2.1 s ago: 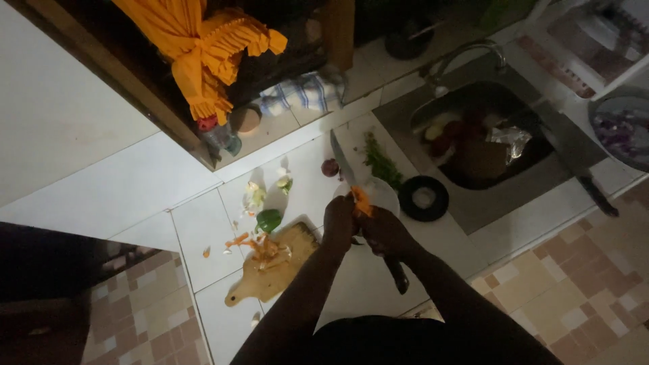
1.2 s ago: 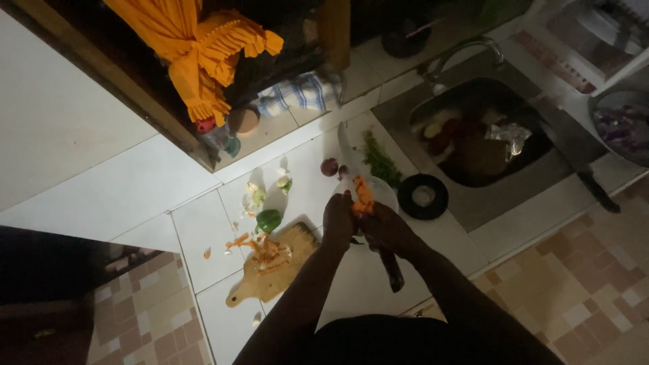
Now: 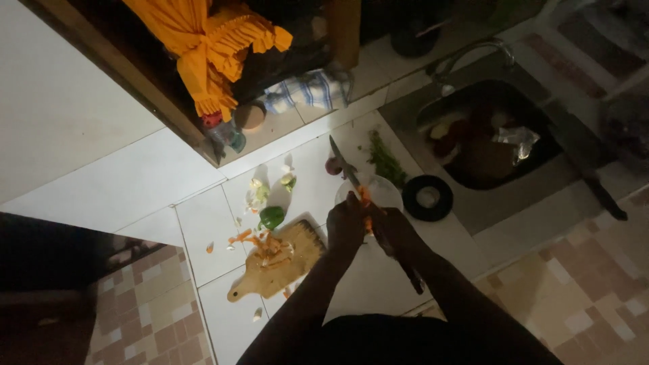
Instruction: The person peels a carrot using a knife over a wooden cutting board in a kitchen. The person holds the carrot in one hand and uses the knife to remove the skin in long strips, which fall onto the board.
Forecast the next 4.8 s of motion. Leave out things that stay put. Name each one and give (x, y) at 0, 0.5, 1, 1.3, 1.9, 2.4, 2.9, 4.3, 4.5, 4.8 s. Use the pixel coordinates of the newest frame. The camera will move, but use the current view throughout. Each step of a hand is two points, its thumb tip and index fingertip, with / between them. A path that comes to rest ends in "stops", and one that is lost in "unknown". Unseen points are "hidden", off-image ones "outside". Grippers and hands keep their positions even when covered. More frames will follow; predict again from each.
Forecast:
left hand: (359, 210)/(350, 196) (361, 210)/(360, 206) (358, 203)/(359, 210) (357, 208)/(359, 215) (354, 199)/(355, 210) (357, 206)/(358, 213) (356, 205)/(351, 212) (360, 213)/(344, 198) (361, 215)/(347, 190) (349, 190)/(367, 214)
right hand: (367, 231)/(372, 228) (366, 217)/(368, 212) (365, 221)/(367, 220) (364, 237)/(360, 227) (359, 218)/(361, 222) (362, 232)/(363, 230) (352, 227)/(361, 228) (358, 223)/(372, 242) (377, 215)/(374, 226) (366, 224)/(366, 229)

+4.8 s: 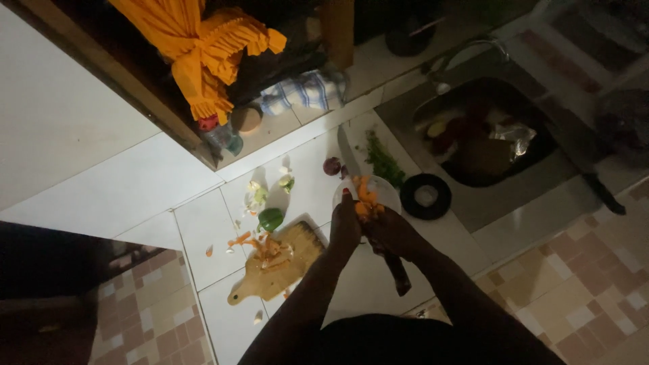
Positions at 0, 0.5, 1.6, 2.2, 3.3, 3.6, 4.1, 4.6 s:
large kitchen knife with dark handle: (369, 208) (366, 212) (372, 202) (385, 198) (388, 196) (384, 197) (378, 192) (374, 201)
orange carrot: (361, 209) (359, 204) (356, 201) (348, 202) (354, 203) (358, 203) stops
left hand: (346, 188)/(365, 211) (359, 193)/(358, 198) (351, 199)/(350, 201) (356, 202)/(350, 197) (364, 211)/(353, 193) (358, 214)/(352, 191) (368, 215)/(373, 198) (375, 213)/(368, 192)
right hand: (364, 221)/(364, 226) (363, 233)/(370, 234) (381, 216)/(392, 228) (381, 216)/(393, 206) (386, 206)/(392, 218) (373, 212)/(387, 226) (371, 208)/(381, 216) (372, 217)/(379, 224)

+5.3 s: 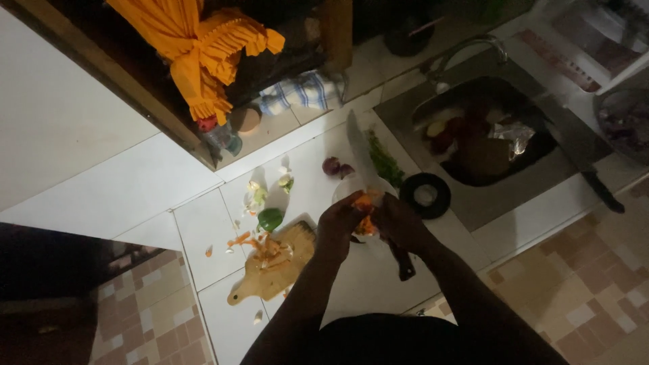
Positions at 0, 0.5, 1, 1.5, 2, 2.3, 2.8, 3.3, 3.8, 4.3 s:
large kitchen knife with dark handle: (375, 194) (369, 207) (375, 195) (369, 206) (376, 194) (372, 196) (372, 207) (374, 195) (373, 198) (373, 205)

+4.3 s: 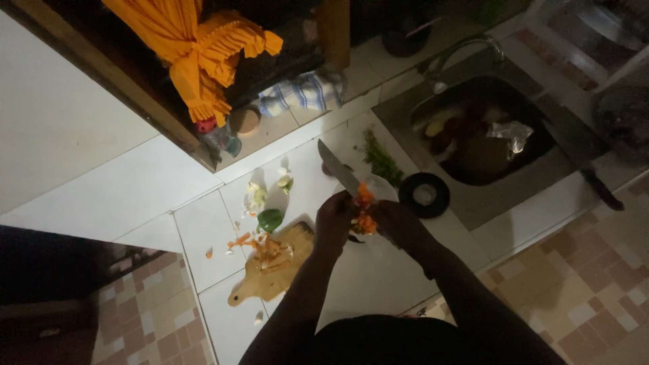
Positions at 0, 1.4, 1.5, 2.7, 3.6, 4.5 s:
left hand: (358, 200)/(357, 194) (369, 200)/(369, 190) (367, 205)/(365, 193) (365, 203)/(372, 200) (365, 200)/(358, 193) (361, 200)/(361, 196)
right hand: (367, 204)/(373, 220) (382, 204)/(387, 217) (375, 201)/(382, 214) (373, 212)/(378, 217) (391, 227)/(396, 240) (370, 201)/(378, 222)

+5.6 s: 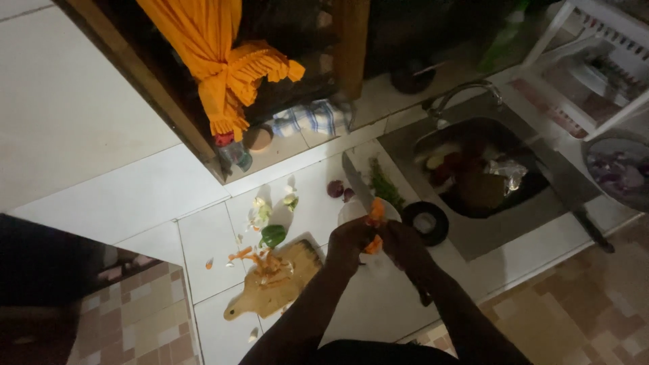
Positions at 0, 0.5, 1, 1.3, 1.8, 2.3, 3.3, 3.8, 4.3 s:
large kitchen knife with dark handle: (381, 225) (384, 230) (384, 217) (380, 219) (380, 230) (385, 224) (394, 224) (413, 224) (432, 274)
left hand: (376, 225)/(372, 223) (361, 224)/(364, 215) (376, 224)/(371, 215) (370, 226)/(368, 220) (370, 222)/(367, 220) (368, 224)/(364, 224) (371, 247)/(370, 225) (351, 250)/(345, 235) (380, 270)/(373, 248)
right hand: (381, 226)/(383, 240) (376, 246)/(385, 251) (377, 229)/(386, 243) (375, 231)/(385, 241) (383, 242)/(385, 244) (393, 232)/(395, 241) (385, 235)/(398, 238) (400, 243)/(418, 248) (420, 288)/(436, 293)

